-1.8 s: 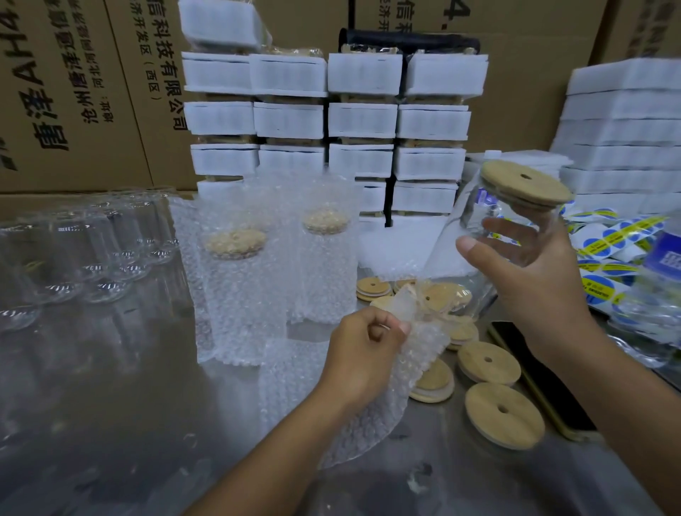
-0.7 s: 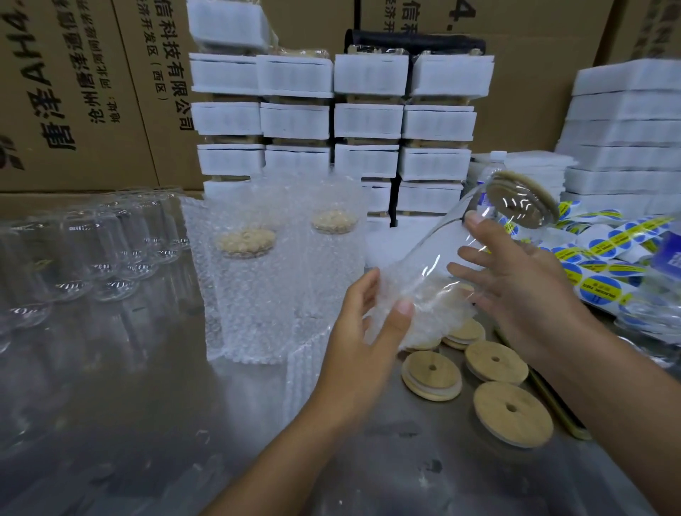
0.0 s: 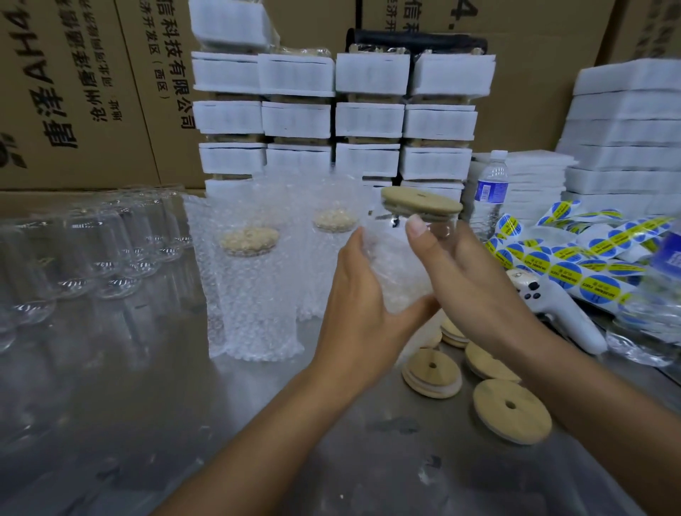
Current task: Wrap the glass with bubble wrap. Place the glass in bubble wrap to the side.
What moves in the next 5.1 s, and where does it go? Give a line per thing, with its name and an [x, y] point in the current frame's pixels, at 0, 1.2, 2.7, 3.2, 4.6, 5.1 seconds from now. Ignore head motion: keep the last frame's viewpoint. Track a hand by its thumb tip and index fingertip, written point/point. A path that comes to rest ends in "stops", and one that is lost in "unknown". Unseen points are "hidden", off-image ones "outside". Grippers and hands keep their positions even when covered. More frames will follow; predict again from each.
glass with wooden lid: [410, 261] [342, 301] [351, 285] [343, 285] [332, 279] [332, 279]
bubble wrap bag: [388, 298] [339, 317] [348, 288] [341, 282] [335, 280] [335, 280]
clear glass: [110, 256] [110, 256] [110, 256] [110, 256] [110, 256] [107, 237]
left hand: [450, 290]/[376, 222] [349, 247]/[332, 210] [313, 339]/[307, 309] [311, 342]/[307, 318] unknown
right hand: [416, 210]/[407, 221] [329, 289]/[360, 227] [320, 291]/[362, 252] [309, 289]/[367, 246] unknown

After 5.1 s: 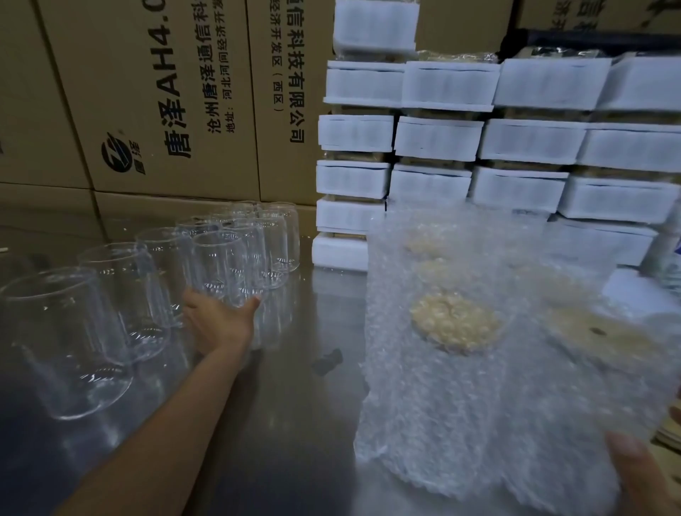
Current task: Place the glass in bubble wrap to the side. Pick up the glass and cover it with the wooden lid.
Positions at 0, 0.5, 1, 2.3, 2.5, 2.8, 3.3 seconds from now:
clear glass: [236, 272] [248, 251] [518, 470] outside outside outside outside

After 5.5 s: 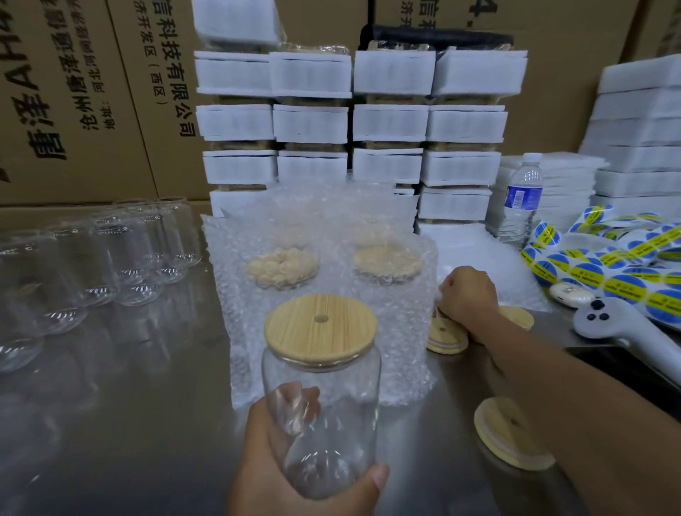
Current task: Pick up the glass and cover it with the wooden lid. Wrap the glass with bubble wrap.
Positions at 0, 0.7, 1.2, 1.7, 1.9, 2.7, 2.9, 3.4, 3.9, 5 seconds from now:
clear glass: [322, 415] [308, 395] [168, 385] [250, 373] [415, 393] [630, 374] [654, 361] [595, 363] [515, 372] [304, 434]
round wooden lid: [320, 327] [302, 311] [144, 278] [230, 250] [411, 273] [666, 258] outside [650, 233] [556, 252] [290, 311]
bubble wrap bag: [473, 261] [536, 275] [444, 475] outside outside [360, 510] outside outside outside [297, 509]
left hand: [388, 505]/[319, 386] [383, 462]/[307, 374] [281, 418]/[192, 357] [364, 484]/[255, 345] [500, 514]/[387, 376] [493, 459]/[454, 444] [469, 443]/[465, 461] [454, 406]/[459, 434] outside/[462, 365] [323, 342]/[306, 290]
right hand: [449, 288]/[449, 292] [552, 246]/[525, 239] outside [361, 474]/[376, 352] [385, 514]/[413, 291] [593, 355]/[642, 276] [635, 329]/[670, 263] [619, 356]/[581, 259] [484, 350]/[514, 285] [301, 455]/[364, 285]

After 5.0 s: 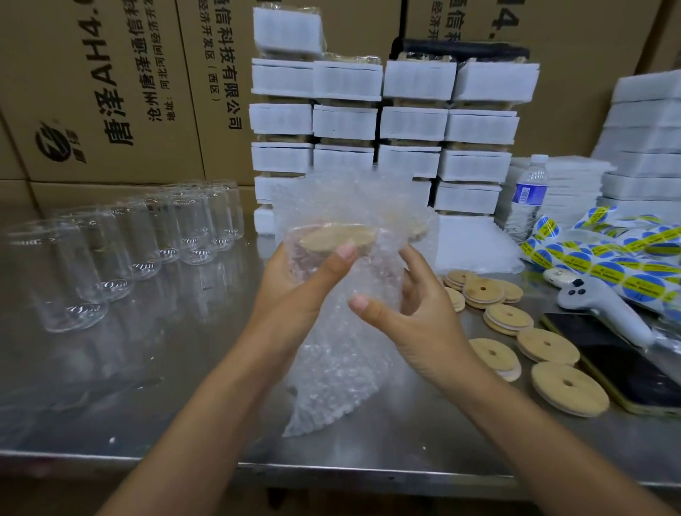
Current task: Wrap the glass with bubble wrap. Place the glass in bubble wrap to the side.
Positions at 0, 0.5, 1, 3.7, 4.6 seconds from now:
clear glass: [340, 309] [313, 326] [309, 325] hidden [289, 211]
round wooden lid: [336, 237] [326, 261] [317, 259] hidden [290, 181]
bubble wrap bag: [340, 325] [304, 330] [300, 319] hidden [287, 213]
left hand: [356, 250]/[343, 233] [299, 221]/[304, 220] [327, 369]/[307, 296] unknown
right hand: [342, 306]/[381, 229] [298, 272]/[330, 234] [294, 271]/[338, 228] unknown

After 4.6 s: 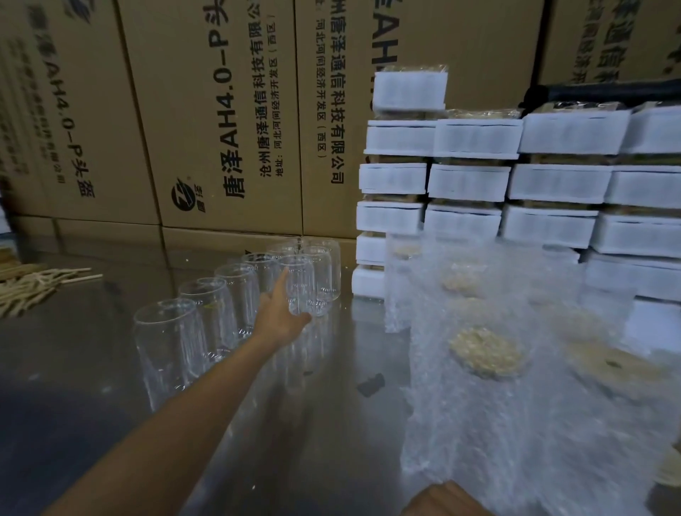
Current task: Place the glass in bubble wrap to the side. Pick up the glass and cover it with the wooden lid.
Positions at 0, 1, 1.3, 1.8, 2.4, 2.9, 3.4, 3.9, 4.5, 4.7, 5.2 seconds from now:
clear glass: [298, 285] [304, 283] [310, 280] outside outside outside outside outside outside outside outside

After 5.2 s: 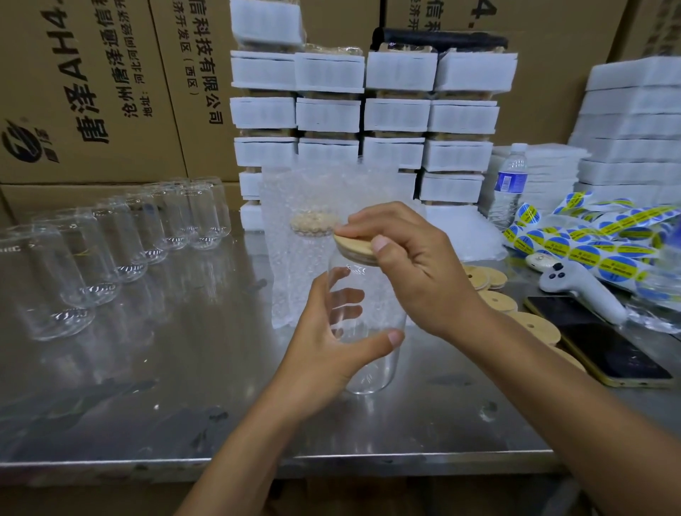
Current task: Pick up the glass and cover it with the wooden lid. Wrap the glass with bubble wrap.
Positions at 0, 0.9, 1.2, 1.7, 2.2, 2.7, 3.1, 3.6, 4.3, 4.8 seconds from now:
clear glass: [367, 319] [312, 297] [284, 292] [283, 298] [329, 297] [304, 276] [303, 283] [389, 295] [471, 284] [531, 270]
round wooden lid: [362, 248] [294, 228] [271, 233] [271, 237] [324, 229] [270, 168] [274, 167] [393, 202] [481, 220] [577, 198]
bubble wrap bag: hidden [454, 220] [454, 220] [445, 220] [469, 160] [470, 248] [444, 314] [450, 315] [476, 388] [443, 389]
left hand: [405, 336]/[357, 263] [351, 353]/[335, 297] [290, 263]/[318, 252] [300, 268]/[329, 259] [349, 312]/[324, 257] [323, 285]/[288, 215] [332, 299]/[288, 218] [424, 307]/[371, 235] [502, 323]/[437, 244] [483, 380]/[461, 369]
right hand: [370, 235]/[339, 222] [444, 253]/[453, 238] [429, 243]/[437, 235] [440, 218]/[444, 226] [496, 126]/[491, 149] [509, 230]/[508, 241] [405, 365]/[397, 358] [451, 365]/[451, 352] [452, 297]/[463, 241] [508, 249]/[552, 220]

